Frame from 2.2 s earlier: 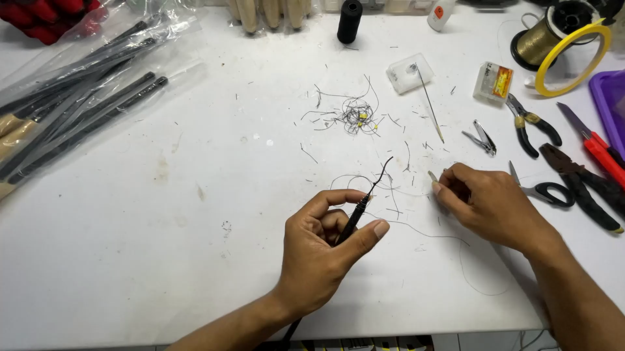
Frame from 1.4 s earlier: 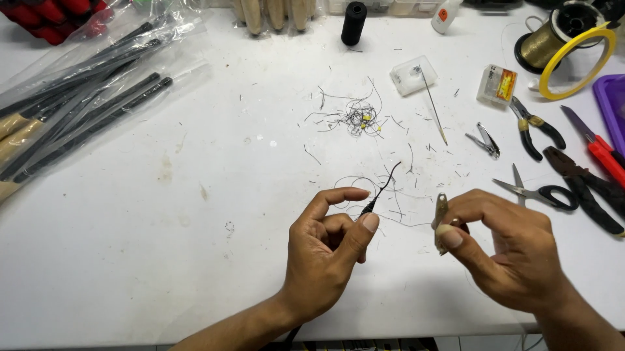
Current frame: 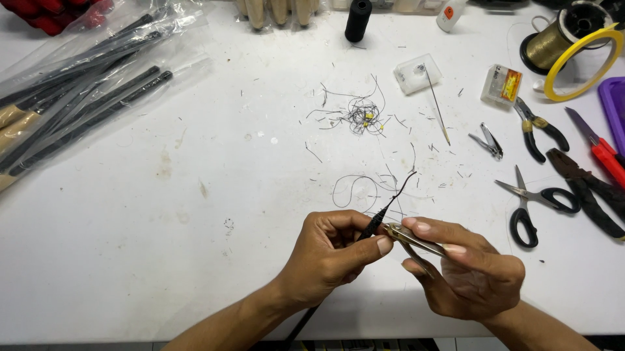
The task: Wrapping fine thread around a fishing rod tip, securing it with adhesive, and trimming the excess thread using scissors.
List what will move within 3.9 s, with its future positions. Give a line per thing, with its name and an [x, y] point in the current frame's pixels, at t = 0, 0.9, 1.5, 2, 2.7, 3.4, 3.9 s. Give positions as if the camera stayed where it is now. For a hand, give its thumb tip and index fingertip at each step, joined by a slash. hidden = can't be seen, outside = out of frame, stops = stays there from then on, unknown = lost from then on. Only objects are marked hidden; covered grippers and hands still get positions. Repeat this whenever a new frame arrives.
black fishing rod: [352, 253] [352, 256] [351, 256] [350, 256] [337, 246] [320, 241] [292, 237]
gold nail clipper: [414, 242] [410, 246] [409, 246] [407, 244] [435, 188] [440, 191] [440, 191]
thin pale strand of line: [476, 280] [476, 280] [476, 280] [476, 280] [476, 280] [429, 233] [463, 251]
left hand: [389, 241]/[387, 246] [391, 245]/[389, 248] [390, 245]/[388, 250] [391, 245]/[391, 247] [379, 230]/[384, 234] [366, 214]/[371, 216] [333, 198]/[332, 175]
right hand: [413, 267]/[457, 253] [411, 265]/[454, 259] [412, 266]/[453, 259] [414, 263]/[447, 252] [429, 178]/[438, 179] [396, 239]/[368, 227] [458, 179]/[447, 190]

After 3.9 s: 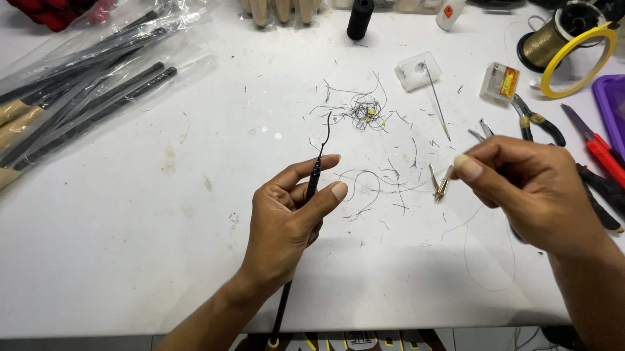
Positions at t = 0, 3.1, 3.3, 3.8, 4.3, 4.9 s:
black fishing rod: [301, 226] [297, 177] [293, 175] [290, 169] [290, 174] [291, 175]
left hand: [341, 188]/[339, 166] [314, 143]/[309, 156] [309, 143]/[304, 156] [301, 148]/[301, 159] [301, 156]/[298, 165] [302, 159]/[300, 167]
right hand: [462, 168]/[451, 180] [515, 145]/[501, 144] [442, 96]/[462, 103] [429, 105]/[441, 111] [426, 91]/[447, 93] [445, 5]/[455, 26]

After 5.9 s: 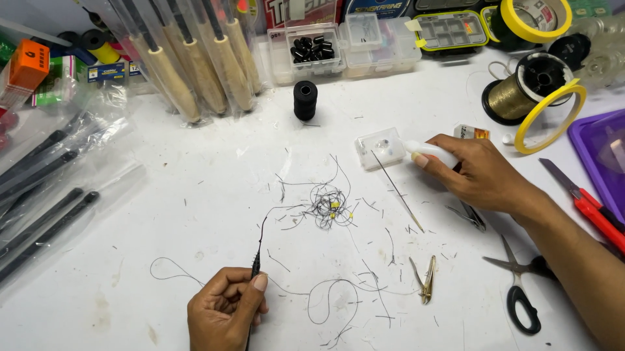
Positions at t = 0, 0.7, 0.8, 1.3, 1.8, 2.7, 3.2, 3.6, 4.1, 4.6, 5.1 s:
black fishing rod: [252, 302] [253, 304] [252, 304] [252, 304] [252, 304] [253, 303] [253, 303] [253, 303] [253, 302] [254, 304] [252, 317]
small white glue bottle: [432, 154] [427, 144] [426, 144] [426, 144] [425, 143] [426, 145] [426, 145] [426, 145] [426, 145] [441, 146] [425, 278]
right hand: [419, 159]/[428, 171] [411, 149]/[422, 157] [411, 149]/[422, 158] [410, 149]/[425, 160] [410, 148]/[427, 161] [410, 149]/[427, 159] [411, 149]/[429, 161] [410, 150]/[427, 161] [411, 150]/[429, 160] [430, 150]/[426, 157] [420, 291]/[413, 265]

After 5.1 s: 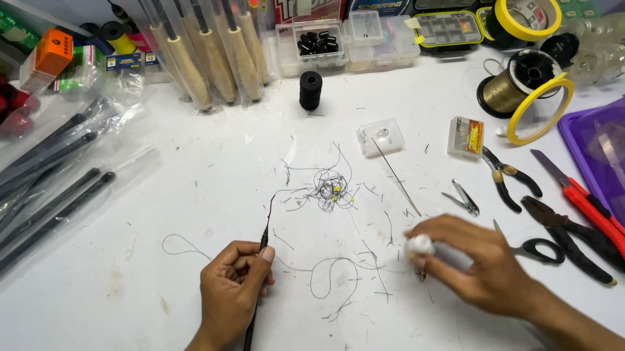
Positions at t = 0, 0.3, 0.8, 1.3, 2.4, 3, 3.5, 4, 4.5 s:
black fishing rod: [257, 288] [252, 303] [251, 320] [251, 320] [251, 318] [253, 312] [254, 319] [254, 313] [254, 319]
small white glue bottle: [420, 249] outside outside outside [359, 333] [388, 206] [373, 269] [357, 338] outside
right hand: [414, 261]/[408, 237] outside outside outside [371, 325]/[345, 311] [403, 211]/[383, 192] outside outside outside

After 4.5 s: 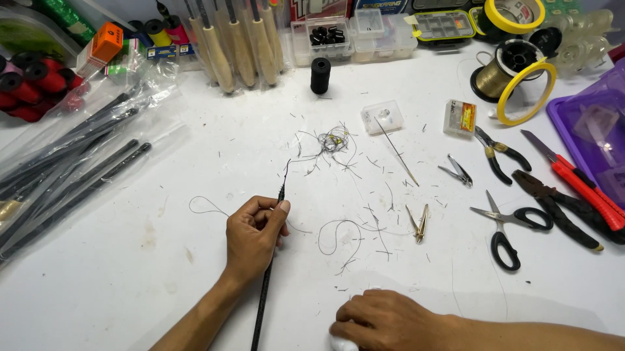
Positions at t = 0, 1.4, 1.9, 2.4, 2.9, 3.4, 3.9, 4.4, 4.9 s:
black fishing rod: [269, 265] [266, 273] [267, 275] [266, 280] [265, 279] [263, 284] [261, 286] [261, 287] [265, 278]
small white glue bottle: [343, 343] [370, 192] [372, 190] [331, 242] [354, 162] [330, 283] [334, 328] [347, 300] [418, 84]
right hand: [347, 339]/[336, 328] [372, 193]/[356, 176] [366, 194]/[353, 177] [330, 241]/[315, 222] [353, 158]/[345, 141] [332, 287]/[321, 268] [350, 321]/[331, 312] [349, 304]/[338, 283] [408, 93]/[420, 91]

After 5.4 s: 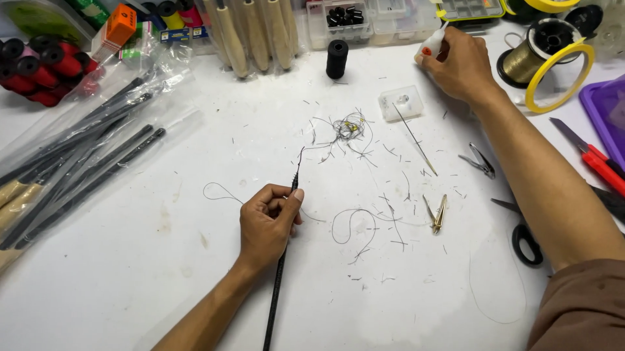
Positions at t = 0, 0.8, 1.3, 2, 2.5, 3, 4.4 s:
black fishing rod: [281, 259] [269, 263] [278, 293] [290, 286] stops
small white glue bottle: [431, 47] [435, 64] stops
black-handled scissors: [525, 220] [525, 220] [525, 220] [525, 220] [525, 220] [525, 220] [557, 232]
left hand: [300, 193]/[296, 205] [276, 187]/[282, 199] [296, 224]/[300, 234] [304, 226]/[304, 236] [303, 226]/[299, 235] stops
right hand: [418, 57]/[439, 59] [603, 168]/[596, 146] outside outside/[592, 317] [457, 296]/[482, 281] [493, 306]/[493, 302] [564, 257]/[573, 227]

